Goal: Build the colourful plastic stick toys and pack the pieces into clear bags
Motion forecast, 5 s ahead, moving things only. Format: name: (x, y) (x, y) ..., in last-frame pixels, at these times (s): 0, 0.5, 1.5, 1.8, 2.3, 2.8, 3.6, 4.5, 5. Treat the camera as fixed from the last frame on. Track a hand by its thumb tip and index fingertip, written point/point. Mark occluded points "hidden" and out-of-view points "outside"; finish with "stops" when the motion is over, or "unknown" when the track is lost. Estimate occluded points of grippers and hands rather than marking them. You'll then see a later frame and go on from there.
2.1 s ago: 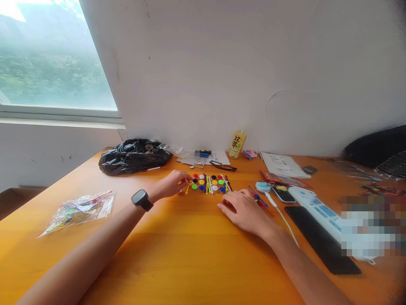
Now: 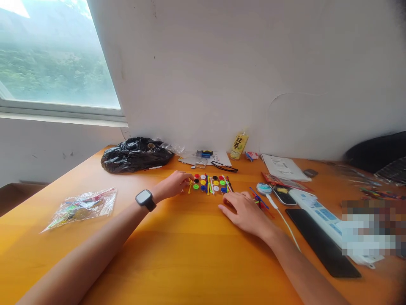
yellow plastic arrow spinner: (190, 185) (192, 185) (193, 186) (192, 186) (208, 184) (210, 181) (224, 190) (247, 195) (250, 198)
white plastic arrow spinner: (182, 189) (182, 189) hidden hidden hidden hidden hidden (182, 190) (214, 215)
left hand: (190, 181)/(194, 185) (193, 180)/(195, 181) (193, 182)/(192, 188) (192, 183)/(191, 189) (209, 182)/(202, 185) (211, 179)/(203, 183) (209, 195)/(213, 191) (180, 187)/(180, 192) (210, 216)/(210, 223)
right hand: (222, 204)/(227, 208) (222, 205)/(227, 208) (222, 205)/(227, 208) (221, 205)/(226, 207) (219, 204)/(219, 179) (220, 205)/(225, 219) (223, 194)/(224, 191) (237, 188)/(244, 194) (215, 224)/(220, 220)

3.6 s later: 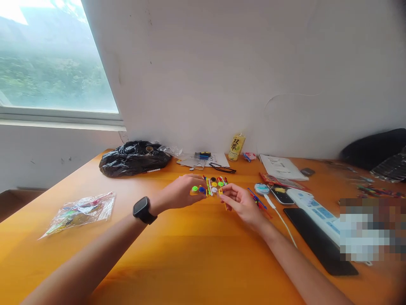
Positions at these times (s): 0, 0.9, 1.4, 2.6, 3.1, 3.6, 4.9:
yellow plastic arrow spinner: (221, 191) (244, 195) (247, 199) stops
white plastic arrow spinner: hidden (181, 192) (211, 217) (201, 205) stops
left hand: (207, 196)/(210, 192) (179, 189)/(178, 195) (208, 218)/(209, 224) (208, 212)/(205, 204) (210, 216)/(209, 208) (209, 211)/(208, 209) (206, 206)/(204, 206)
right hand: (221, 195)/(221, 192) (235, 189)/(242, 194) (213, 226)/(218, 221) (211, 202)/(211, 198) (210, 205)/(211, 208) (207, 210)/(208, 213) (214, 205)/(210, 187)

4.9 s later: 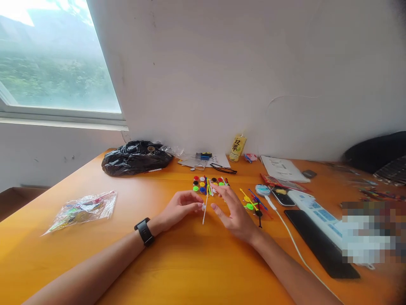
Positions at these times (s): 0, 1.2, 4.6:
white plastic arrow spinner: (204, 207) (197, 196) (205, 227)
green plastic arrow spinner: (250, 206) (243, 207) (226, 231)
small clear plastic bag: (176, 151) (176, 151) (189, 144)
left hand: (207, 206)/(204, 206) (199, 195)/(198, 196) unknown
right hand: (214, 204)/(210, 186) (242, 188)/(249, 183) (200, 142)/(198, 139)

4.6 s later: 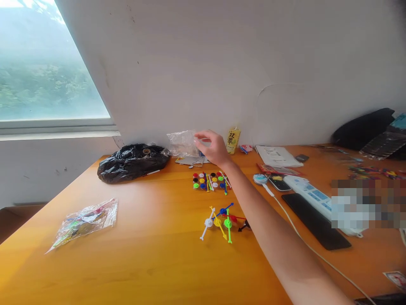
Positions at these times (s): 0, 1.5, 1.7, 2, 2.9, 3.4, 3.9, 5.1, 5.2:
small clear plastic bag: (184, 144) (198, 164) (202, 173) (205, 162) (189, 133) (186, 151) (191, 177) (188, 176) (186, 175)
right hand: (195, 141)/(193, 137) (212, 158)/(199, 137) (209, 165)/(188, 150) (214, 146)/(204, 135) (221, 134)/(216, 130) (239, 146)/(196, 150) (212, 221)/(188, 185) (209, 198)/(200, 187) (211, 197)/(209, 192)

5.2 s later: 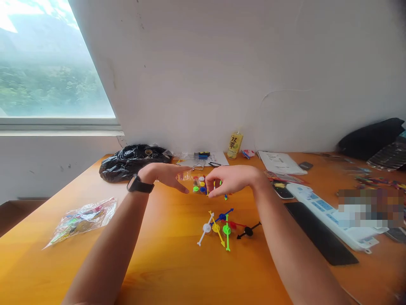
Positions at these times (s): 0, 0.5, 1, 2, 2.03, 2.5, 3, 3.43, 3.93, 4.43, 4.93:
yellow plastic arrow spinner: (216, 228) (216, 227) (198, 198) hidden hidden hidden hidden hidden hidden hidden (210, 186)
white plastic arrow spinner: (207, 228) (207, 227) (194, 191) hidden hidden hidden hidden hidden hidden (202, 173) (212, 182)
blue plastic arrow spinner: (222, 217) (222, 217) (222, 217) (222, 217) (222, 217) (222, 217) (216, 221) (202, 200) (204, 146) (202, 155) (212, 173)
small clear plastic bag: (186, 177) (181, 173) (177, 168) (186, 160) (186, 160) (188, 162) (188, 163) (188, 160) (190, 159) (198, 170) (213, 165)
right hand: (210, 201)/(209, 195) (214, 227)/(208, 219) (204, 185)/(199, 184) (204, 151)/(198, 150) (204, 150)/(199, 150) (229, 214)/(223, 206) (220, 227)/(212, 219) (202, 202)/(201, 200) (213, 141)/(209, 143) (213, 154)/(210, 157) (225, 139)/(223, 131)

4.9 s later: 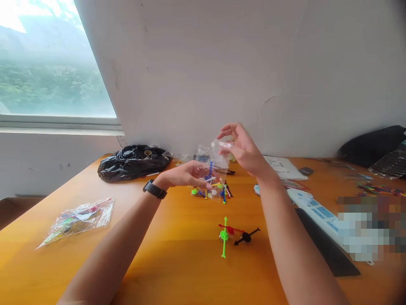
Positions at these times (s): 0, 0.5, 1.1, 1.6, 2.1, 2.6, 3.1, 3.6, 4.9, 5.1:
yellow plastic arrow spinner: (207, 190) (197, 166) (195, 207) (202, 207) hidden hidden hidden hidden hidden hidden
white plastic arrow spinner: (209, 186) (191, 164) (190, 201) (192, 208) (192, 208) (187, 206) (188, 207) (189, 207) (193, 204) hidden
green plastic arrow spinner: (224, 236) (224, 236) (219, 214) (202, 169) (204, 196) (199, 202) (201, 205) (201, 206) (203, 199) (205, 201)
blue plastic arrow spinner: (210, 176) (192, 159) (194, 199) (195, 201) (197, 202) (191, 198) (193, 201) (193, 201) (194, 196) (197, 201)
red plastic arrow spinner: (230, 230) (230, 230) (230, 230) (230, 230) (230, 230) (230, 230) (229, 229) (218, 172) (190, 203) (192, 204)
small clear plastic bag: (211, 168) (191, 154) (190, 189) (197, 194) (197, 196) (193, 192) (193, 195) (195, 195) (196, 194) (196, 192)
left hand: (213, 189)/(220, 180) (201, 169)/(204, 159) (204, 204)/(204, 193) (208, 213)/(207, 199) (208, 214)/(208, 198) (204, 206)/(203, 200) (206, 209)/(203, 206) (205, 210)/(203, 205) (203, 207)/(203, 193) (207, 211)/(205, 196)
right hand: (223, 142)/(222, 134) (216, 221)/(213, 215) (225, 203)/(222, 204) (211, 161)/(205, 163) (206, 189)/(201, 191) (208, 186)/(203, 177) (233, 222)/(225, 217) (228, 165)/(225, 161) (202, 189)/(202, 186) (207, 182)/(210, 186)

